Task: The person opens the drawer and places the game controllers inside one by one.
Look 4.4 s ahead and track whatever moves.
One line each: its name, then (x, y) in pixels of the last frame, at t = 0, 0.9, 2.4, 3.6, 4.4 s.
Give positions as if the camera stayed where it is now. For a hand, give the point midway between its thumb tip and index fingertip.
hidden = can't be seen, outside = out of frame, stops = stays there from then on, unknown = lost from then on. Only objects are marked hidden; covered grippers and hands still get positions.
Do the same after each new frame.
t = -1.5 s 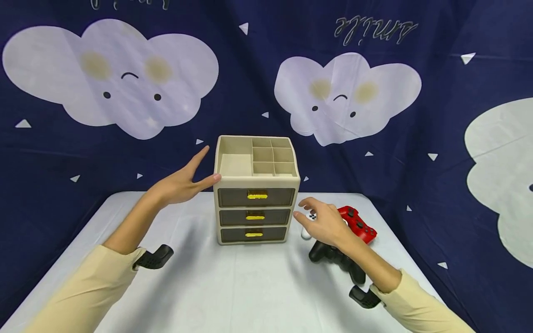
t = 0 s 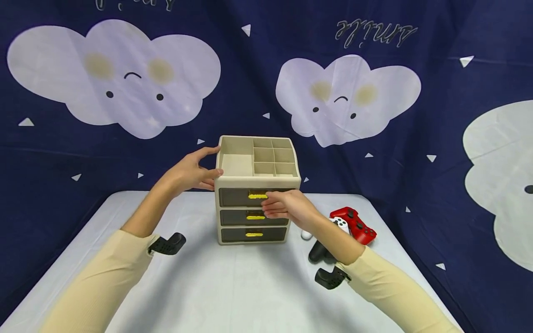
translucent gray drawer with gold handle: (256, 197) (256, 198) (254, 217) (256, 224) (256, 224)
right hand: (264, 198) (263, 198) (261, 231) (276, 234) (324, 208)

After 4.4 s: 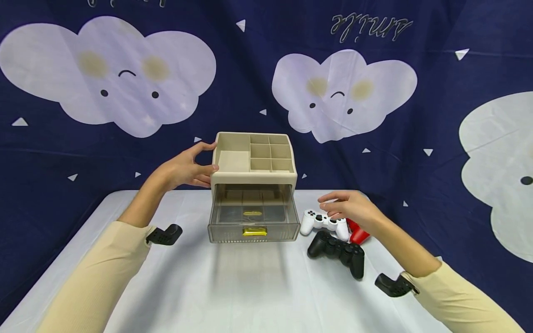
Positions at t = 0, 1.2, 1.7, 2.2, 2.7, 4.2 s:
black game controller: (337, 252) (337, 252) (337, 250) (337, 250) (339, 249) (335, 185)
right hand: (321, 204) (349, 244) (346, 250) (345, 251) (347, 250) (345, 186)

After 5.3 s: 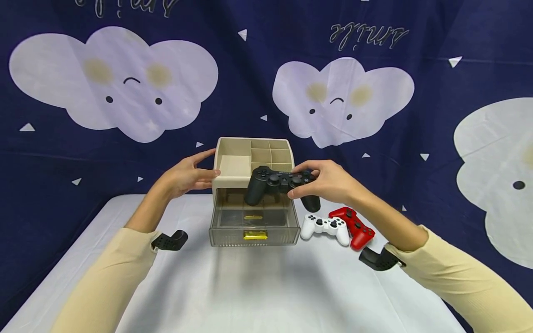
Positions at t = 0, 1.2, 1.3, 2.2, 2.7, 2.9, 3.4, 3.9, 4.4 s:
black game controller: (283, 184) (256, 203) (255, 204) (253, 207) stops
right hand: (291, 184) (262, 201) (262, 202) (260, 208) (261, 211) (261, 210) (262, 208) (273, 198) (292, 205)

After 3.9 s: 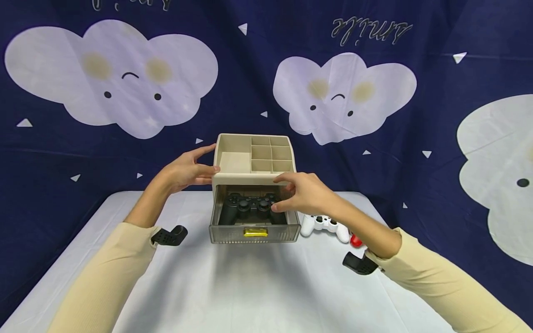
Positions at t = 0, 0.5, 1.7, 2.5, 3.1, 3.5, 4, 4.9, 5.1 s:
translucent gray drawer with gold handle: (254, 224) (254, 224) (254, 224) (254, 224) (254, 224) (254, 224) (255, 224) (253, 209) (254, 205)
right hand: (273, 195) (292, 203) (290, 217) (292, 236) (266, 253) (260, 246) (260, 238) (259, 215) (258, 211)

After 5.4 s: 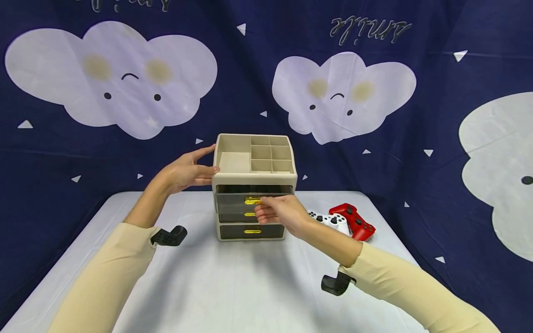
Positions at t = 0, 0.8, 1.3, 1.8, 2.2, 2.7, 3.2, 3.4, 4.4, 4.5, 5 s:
translucent gray drawer with gold handle: hidden (253, 214) (253, 214) (253, 214) (253, 214) (253, 214) (253, 214) (253, 214) (254, 225) (254, 227) (255, 234)
right hand: (258, 205) (259, 195) (258, 194) (258, 192) (260, 202) (265, 218) (258, 215) (258, 216) (262, 233) (263, 236) (265, 246)

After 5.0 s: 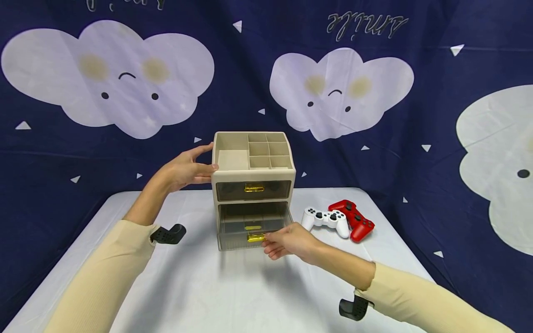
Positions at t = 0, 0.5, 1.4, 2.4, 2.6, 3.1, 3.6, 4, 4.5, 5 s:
right hand: (264, 243) (265, 251) (269, 255) (314, 198) (320, 196) (333, 197) (335, 206) (334, 212) (331, 215) (330, 217)

